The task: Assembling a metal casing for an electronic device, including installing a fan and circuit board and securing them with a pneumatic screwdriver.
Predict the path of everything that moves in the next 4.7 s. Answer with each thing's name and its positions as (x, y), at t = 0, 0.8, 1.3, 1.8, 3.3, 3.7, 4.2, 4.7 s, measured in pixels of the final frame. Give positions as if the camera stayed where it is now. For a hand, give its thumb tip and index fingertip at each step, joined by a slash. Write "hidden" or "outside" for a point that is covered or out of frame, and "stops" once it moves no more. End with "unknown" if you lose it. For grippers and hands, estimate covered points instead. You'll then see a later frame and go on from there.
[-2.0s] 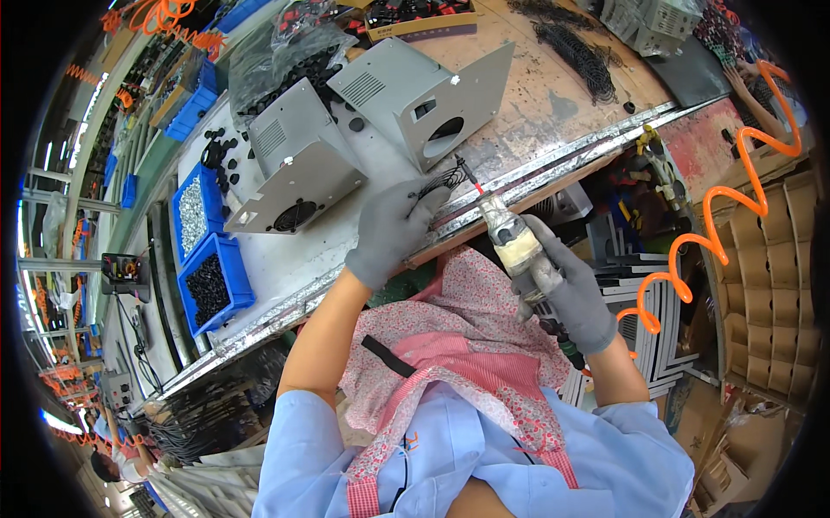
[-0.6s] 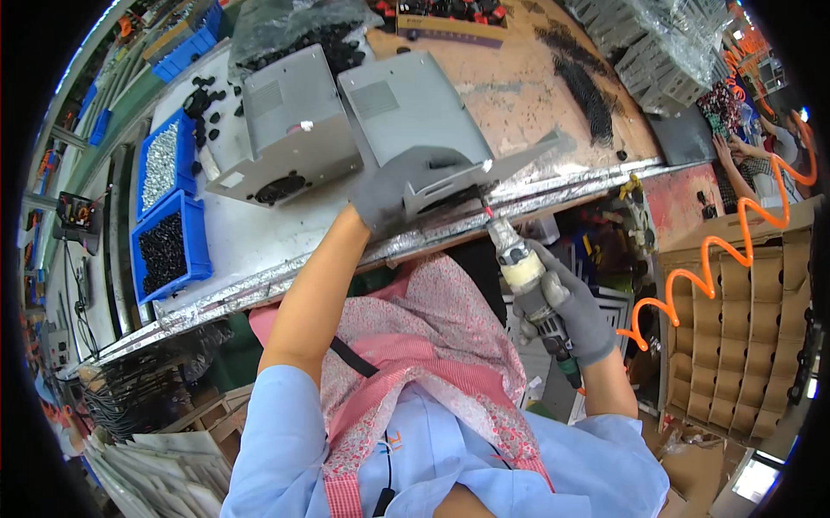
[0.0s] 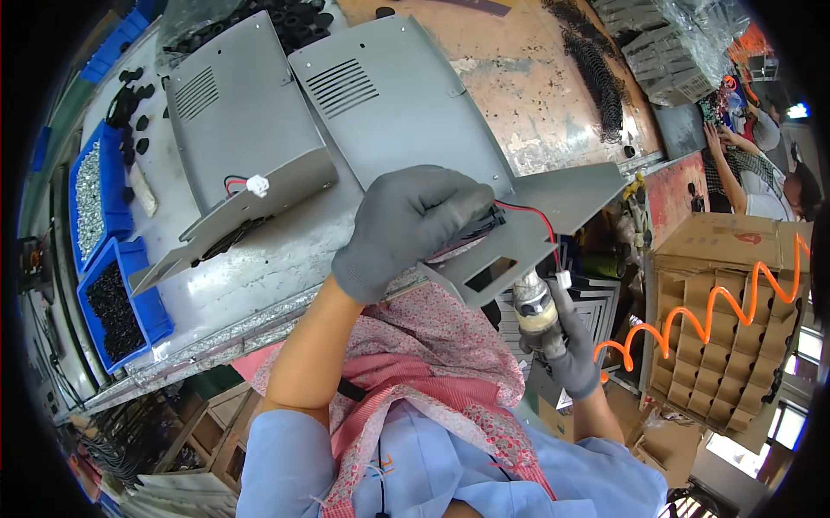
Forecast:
pneumatic screwdriver: (536, 311) (538, 321) (535, 317) (515, 327) (452, 365) (449, 369) (444, 373) (445, 377)
gray metal casing: (434, 149) (444, 145) (424, 132) stops
left hand: (476, 205)/(478, 202) (453, 204)/(469, 175) (432, 177)/(440, 149) (346, 190)/(361, 161) (325, 251)/(363, 263) (323, 259)/(362, 280) (323, 277)/(349, 302) (351, 292)/(360, 285)
right hand: (550, 339)/(546, 283) (594, 330)/(525, 291) (588, 328)/(521, 293) (551, 345)/(512, 295) (477, 385)/(456, 325) (472, 389)/(449, 333) (476, 388)/(440, 336) (477, 391)/(437, 337)

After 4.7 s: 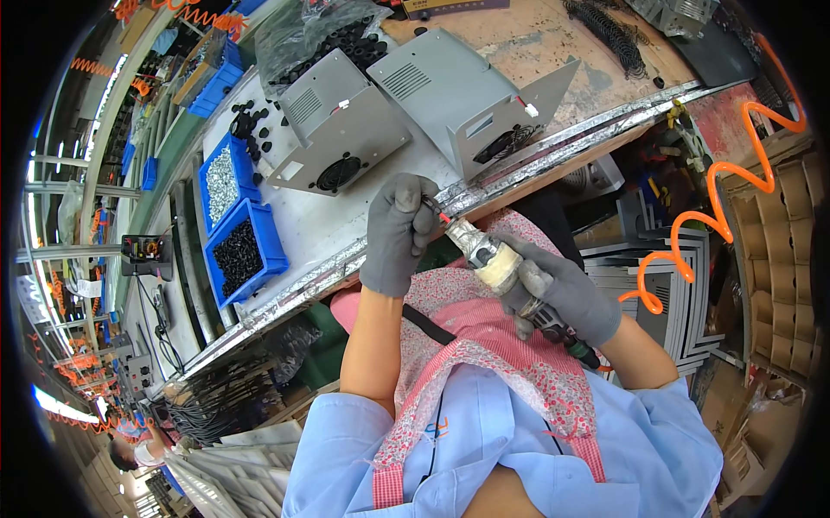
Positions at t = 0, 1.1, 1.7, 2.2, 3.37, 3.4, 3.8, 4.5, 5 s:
pneumatic screwdriver: (501, 269) (494, 205) (533, 247) (535, 245) (514, 262) (514, 262) (511, 261) (505, 268) (531, 252)
black wire fan grille: (507, 141) (495, 150) stops
left hand: (412, 184)/(425, 194) (484, 185)/(475, 146) (482, 176)/(473, 136) (481, 178)/(469, 144) (399, 178)/(430, 171) (404, 182)/(434, 174) (421, 186)/(443, 197) (420, 175)/(436, 192) (389, 167)/(414, 165)
right hand: (522, 270)/(497, 243) (516, 222)/(502, 179) (544, 270)/(533, 239) (546, 261)/(533, 244) (526, 269)/(515, 270) (524, 270)/(513, 270) (523, 274)/(511, 268) (517, 279)/(507, 276) (542, 262)/(532, 257)

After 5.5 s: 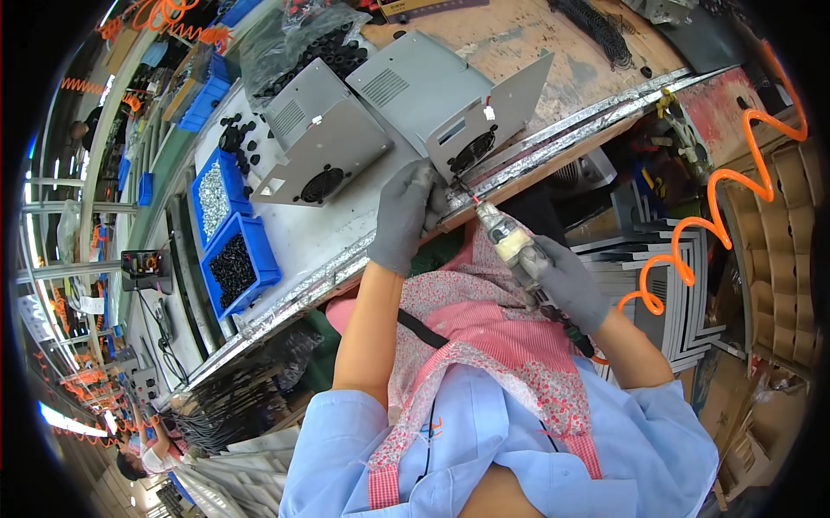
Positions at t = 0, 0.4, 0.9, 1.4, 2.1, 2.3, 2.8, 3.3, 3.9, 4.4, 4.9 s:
pneumatic screwdriver: (515, 245) (508, 236) (500, 263) (493, 266) (531, 240) (544, 226) (539, 208) (556, 206) (553, 201) (564, 185) (567, 190)
left hand: (426, 166)/(442, 175) (417, 162)/(439, 167) (404, 194)/(420, 183) (406, 187)/(423, 177) (389, 186)/(414, 167) (441, 175)/(428, 152) (470, 173)/(459, 135) (475, 170)/(461, 144) stops
right hand: (525, 255)/(514, 250) (522, 238)/(510, 250) (510, 272)/(503, 273) (504, 279)/(496, 272) (541, 252)/(529, 248) (557, 234)/(546, 232) (554, 208)/(540, 224) (577, 207)/(553, 214) (598, 185)/(551, 224) (560, 212)/(585, 174) (571, 212)/(580, 176)

